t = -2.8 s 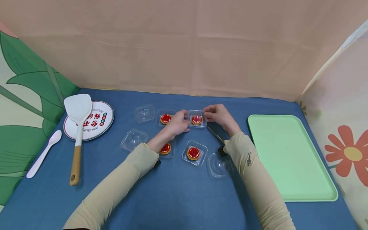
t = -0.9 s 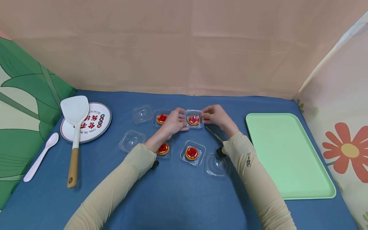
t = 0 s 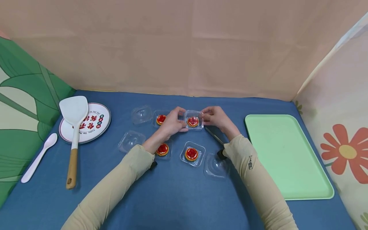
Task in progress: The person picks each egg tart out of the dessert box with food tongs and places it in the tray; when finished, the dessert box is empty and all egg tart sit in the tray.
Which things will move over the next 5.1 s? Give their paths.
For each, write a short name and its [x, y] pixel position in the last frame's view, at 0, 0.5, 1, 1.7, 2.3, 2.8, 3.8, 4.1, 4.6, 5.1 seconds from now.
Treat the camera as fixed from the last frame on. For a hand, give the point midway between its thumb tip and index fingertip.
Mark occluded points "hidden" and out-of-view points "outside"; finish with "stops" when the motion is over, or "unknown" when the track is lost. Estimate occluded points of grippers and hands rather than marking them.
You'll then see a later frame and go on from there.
clear plastic domed lid: [194, 119] [194, 119] [194, 119] [193, 113] [200, 105] [204, 100] [210, 105] stops
left hand: [185, 117] [185, 118] [184, 118] [184, 113] [189, 107] [194, 99] [201, 101] [203, 102] stops
right hand: [198, 114] [199, 115] [199, 114] [200, 109] [210, 98] [213, 97] [217, 104] stops

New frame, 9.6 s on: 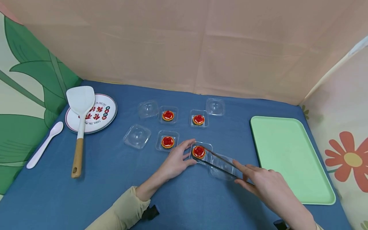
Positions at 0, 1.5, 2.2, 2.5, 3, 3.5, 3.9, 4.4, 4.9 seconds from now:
metal food tongs: [226, 166] [232, 163] [266, 161] [279, 162] [285, 167] [284, 169] [288, 169] [287, 166] [263, 157]
red-topped egg tart: [198, 152] [206, 146] [243, 138] [261, 139] [267, 143] stops
left hand: [193, 151] [192, 150] [192, 150] [192, 150] [192, 150] [192, 150] [193, 150] [193, 147] [169, 134]
right hand: [230, 174] [236, 171] [270, 168] [284, 171] [290, 175] [289, 176] [293, 180] [292, 176] [265, 167]

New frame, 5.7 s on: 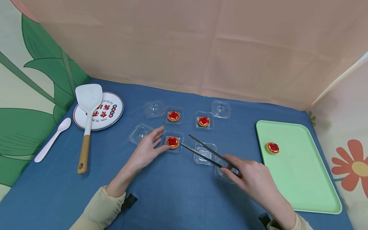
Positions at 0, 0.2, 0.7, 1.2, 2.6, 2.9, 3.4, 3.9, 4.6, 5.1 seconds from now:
metal food tongs: [214, 157] [209, 157] [201, 155] [199, 154] [197, 152] [197, 152] [204, 155] [202, 154] [201, 153] [204, 153]
right hand: [219, 165] [214, 164] [206, 163] [200, 159] [196, 157] [196, 156] [201, 158] stops

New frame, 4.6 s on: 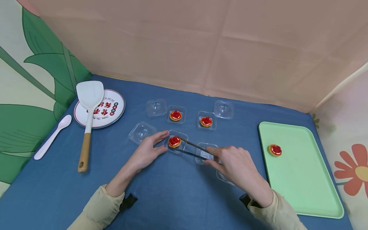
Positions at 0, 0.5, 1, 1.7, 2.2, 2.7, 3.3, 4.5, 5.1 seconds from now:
metal food tongs: [203, 154] [207, 154] [201, 154] [204, 154] [211, 158] [226, 158] [251, 162] [312, 175] [318, 183]
red-topped egg tart: [174, 142] [177, 141] [173, 143] [175, 142] [182, 141] [198, 138] [225, 138] [291, 146] [302, 156]
right hand: [203, 159] [205, 158] [202, 159] [204, 160] [213, 162] [229, 165] [255, 169] [317, 188] [325, 195]

